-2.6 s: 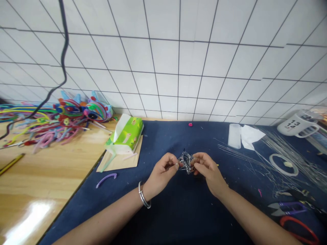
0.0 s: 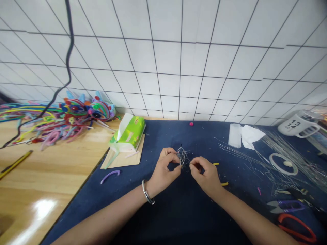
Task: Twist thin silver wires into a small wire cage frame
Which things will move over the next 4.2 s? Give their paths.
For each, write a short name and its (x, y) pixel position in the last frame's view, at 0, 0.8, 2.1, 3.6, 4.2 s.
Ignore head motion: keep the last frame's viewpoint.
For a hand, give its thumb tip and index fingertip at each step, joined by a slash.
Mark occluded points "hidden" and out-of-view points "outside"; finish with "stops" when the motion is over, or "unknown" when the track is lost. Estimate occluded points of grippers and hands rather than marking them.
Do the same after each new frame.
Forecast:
small silver wire cage frame: (183, 157) (187, 158) (185, 160) (185, 165) (188, 166)
right hand: (193, 166)/(192, 167) (191, 168)/(192, 170) (192, 171)/(190, 157) (194, 166)/(191, 166) (192, 166)/(193, 166)

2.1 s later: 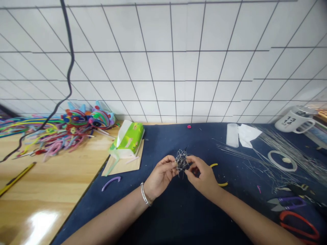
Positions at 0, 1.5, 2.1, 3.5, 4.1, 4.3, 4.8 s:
small silver wire cage frame: (182, 162) (183, 167) (186, 168) (181, 167) stops
left hand: (176, 164)/(175, 162) (170, 168)/(173, 168) (180, 170)/(180, 168) (176, 172)/(175, 166) (178, 174)/(178, 171) (180, 173)/(176, 169) (176, 167)/(174, 164)
right hand: (190, 172)/(187, 158) (191, 167)/(189, 168) (189, 167)/(191, 167) (192, 169)/(193, 171) (187, 173)/(187, 175) (189, 170)/(194, 175) (190, 171)/(196, 173)

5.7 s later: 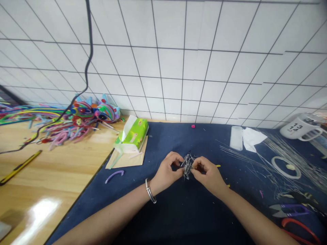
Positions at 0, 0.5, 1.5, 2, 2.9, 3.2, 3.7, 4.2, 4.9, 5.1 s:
left hand: (183, 169)/(183, 164) (178, 166)/(178, 165) (184, 168)/(180, 165) (181, 164)/(178, 160) (183, 162)/(180, 160) (175, 156)/(177, 164) (177, 159)/(180, 158) (185, 168)/(189, 164) (177, 161)/(176, 160) (182, 166)/(179, 159)
right hand: (193, 170)/(195, 170) (198, 167)/(198, 168) (194, 169)/(191, 160) (203, 165)/(200, 164) (197, 165)/(196, 163) (198, 163)/(198, 164) (201, 164)/(200, 162) (197, 167)/(195, 163) (202, 164)/(199, 160) (201, 163)/(199, 160)

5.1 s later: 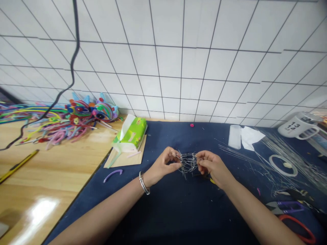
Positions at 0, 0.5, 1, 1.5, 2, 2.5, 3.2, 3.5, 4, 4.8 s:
left hand: (180, 165)/(177, 158) (180, 166)/(175, 157) (178, 162)/(174, 158) (178, 163)/(175, 161) (178, 161)/(178, 163) (177, 162)/(178, 160) (176, 159)/(176, 156) (175, 157)/(176, 156) (173, 159)/(173, 159) (173, 160)/(172, 160)
right hand: (199, 162)/(197, 158) (197, 163)/(195, 158) (198, 163)/(196, 160) (198, 163)/(196, 160) (198, 163)/(196, 160) (199, 160)/(197, 157) (202, 158)/(200, 157) (203, 158)/(200, 157) (204, 161)/(202, 161) (204, 162)/(202, 163)

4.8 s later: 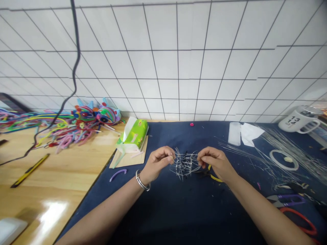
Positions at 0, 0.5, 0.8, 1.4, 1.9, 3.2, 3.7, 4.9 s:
small silver wire cage frame: (185, 164) (183, 164) (181, 162) (182, 162) (179, 162) (178, 164) (176, 166) (175, 166)
left hand: (172, 157)/(171, 157) (172, 152)/(173, 157) (172, 151)/(172, 155) (171, 153)/(171, 155) (172, 165)/(174, 164) (172, 175)/(177, 167) (170, 168)/(174, 161) (171, 169)/(167, 167)
right hand: (203, 158)/(201, 159) (199, 157)/(196, 157) (196, 160)/(195, 154) (194, 163)/(195, 163) (191, 170)/(187, 166) (186, 173)/(185, 172) (185, 171)/(184, 172) (185, 174)/(181, 173)

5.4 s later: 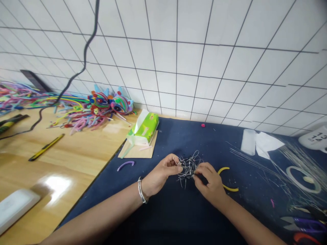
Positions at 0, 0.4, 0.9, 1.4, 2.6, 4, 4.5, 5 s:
right hand: (198, 176)/(195, 175) (202, 172)/(200, 173) (202, 171)/(201, 172) (197, 175)/(195, 174) (200, 173)/(199, 175) (200, 174)/(200, 174) (201, 172)/(201, 171) (201, 172)/(201, 171)

